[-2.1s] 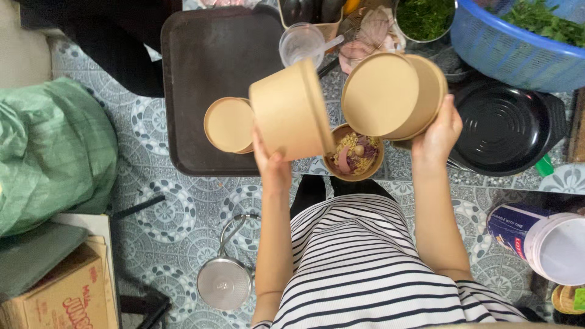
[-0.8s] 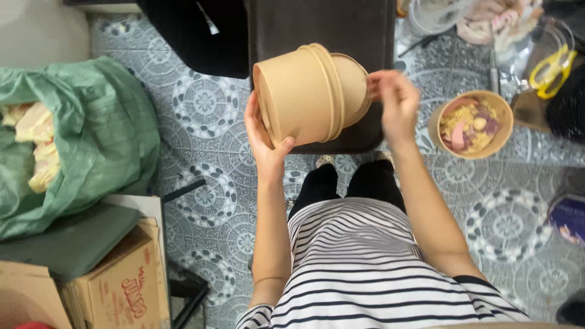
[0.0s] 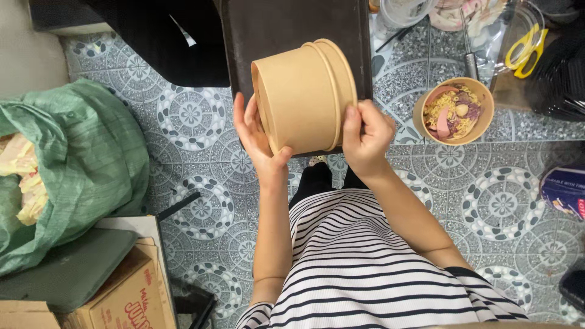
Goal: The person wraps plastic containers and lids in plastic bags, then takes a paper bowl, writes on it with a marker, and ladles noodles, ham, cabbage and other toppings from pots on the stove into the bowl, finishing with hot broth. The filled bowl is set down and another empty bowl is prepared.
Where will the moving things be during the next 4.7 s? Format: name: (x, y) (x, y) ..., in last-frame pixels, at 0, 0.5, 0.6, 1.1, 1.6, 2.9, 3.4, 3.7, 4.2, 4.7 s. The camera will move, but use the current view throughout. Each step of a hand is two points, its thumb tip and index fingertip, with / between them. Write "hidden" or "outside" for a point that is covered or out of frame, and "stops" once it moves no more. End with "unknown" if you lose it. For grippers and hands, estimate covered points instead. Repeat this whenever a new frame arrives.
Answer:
kraft paper bowl: (320, 94) (357, 72) (345, 77) (418, 61) (354, 61) (296, 251) outside outside outside outside
kraft paper bowl: (292, 101) (324, 81) (316, 80) (367, 55) (315, 82) (321, 135) hidden hidden hidden hidden
left hand: (291, 149)/(240, 97) (305, 136)/(258, 54) (316, 140)/(270, 47) (267, 130)/(219, 58) (330, 144)/(253, 60) (336, 266)/(286, 298) outside outside outside outside
right hand: (353, 108)/(353, 119) (390, 93)/(384, 103) (373, 101)/(373, 112) (427, 95)/(417, 101) (392, 86)/(387, 96) (292, 215)/(287, 217) outside outside outside outside

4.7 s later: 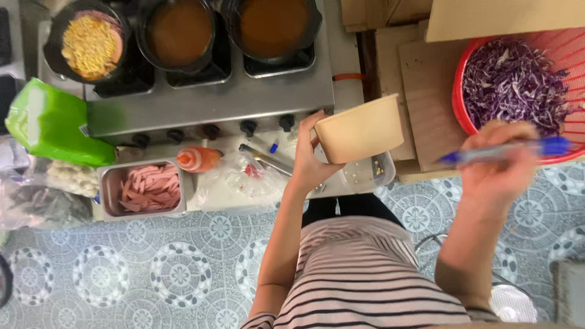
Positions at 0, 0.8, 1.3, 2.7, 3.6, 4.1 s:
kraft paper bowl: (359, 130) (346, 138) (341, 149) (343, 148) (360, 155) (367, 158)
blue marker: (505, 151) (432, 166) (427, 181) (456, 149) (485, 153) (431, 138)
left hand: (350, 159)/(324, 114) (346, 171)/(305, 138) (345, 179)/(301, 153) (347, 181)/(296, 146) (359, 191)/(312, 149) (365, 194)/(319, 154)
right hand: (493, 144)/(483, 137) (396, 142)/(410, 122) (387, 159)/(402, 143) (414, 137)/(426, 130) (440, 140)/(447, 136) (422, 115)/(421, 112)

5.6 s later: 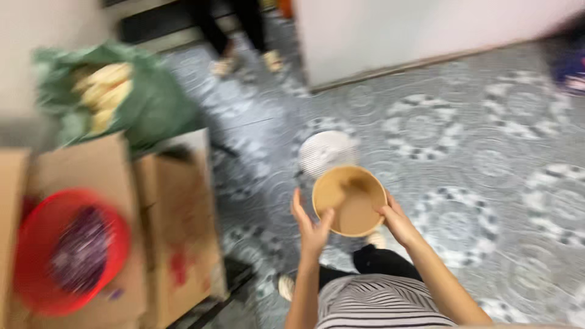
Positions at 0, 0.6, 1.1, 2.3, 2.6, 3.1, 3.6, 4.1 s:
kraft paper bowl: (349, 200) (405, 38) outside (456, 198) (437, 294) outside outside outside
wire skimmer ladle: hidden hidden outside (411, 127) (368, 224) outside outside outside
left hand: (329, 209)/(305, 191) (394, 45)/(382, 51) outside (491, 201)/(475, 210) (471, 307)/(455, 304) outside outside outside
right hand: (374, 205)/(371, 188) (466, 5)/(463, 6) outside (447, 121)/(437, 124) (398, 211)/(394, 220) outside outside outside

